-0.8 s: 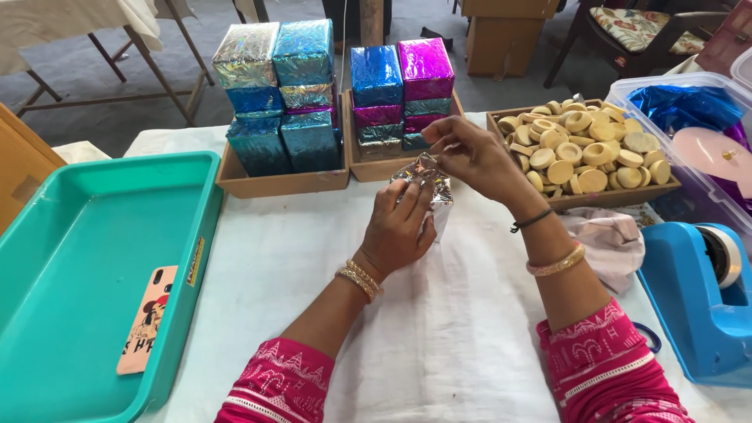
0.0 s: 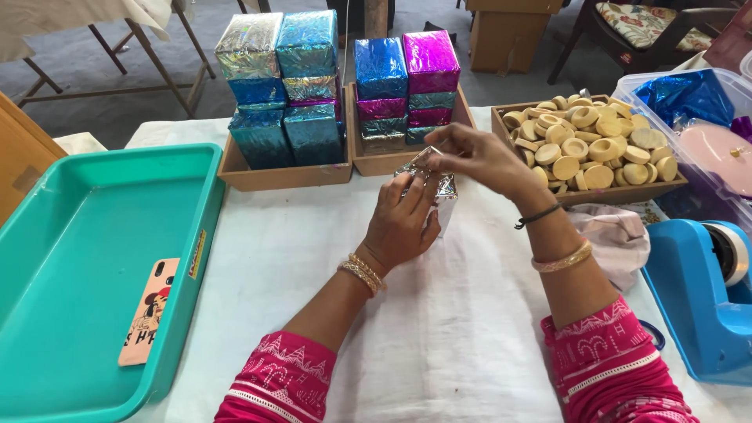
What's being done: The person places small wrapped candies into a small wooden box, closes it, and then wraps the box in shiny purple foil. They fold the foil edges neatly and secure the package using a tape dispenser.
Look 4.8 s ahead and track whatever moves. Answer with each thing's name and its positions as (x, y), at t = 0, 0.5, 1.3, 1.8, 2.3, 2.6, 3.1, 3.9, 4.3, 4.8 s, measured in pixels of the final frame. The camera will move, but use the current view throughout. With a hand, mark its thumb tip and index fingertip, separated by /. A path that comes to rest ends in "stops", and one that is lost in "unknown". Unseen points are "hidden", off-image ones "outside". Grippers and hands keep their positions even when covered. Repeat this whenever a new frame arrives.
silver foil-wrapped box: (430, 192) (430, 197) (426, 206) stops
left hand: (434, 212)/(435, 174) (428, 200)/(426, 178) (420, 176)/(422, 168) (413, 178)/(417, 171) (409, 188)/(416, 179) (408, 190)/(417, 184) (417, 187)/(420, 175) (416, 181)/(419, 177) (423, 179)/(423, 166) (419, 180)/(420, 175)
right hand: (435, 155)/(427, 140) (431, 172)/(443, 165) (437, 175)/(438, 168) (434, 199)/(432, 180) (432, 194)/(430, 175) (438, 193)/(436, 172) (433, 189)/(434, 173) stops

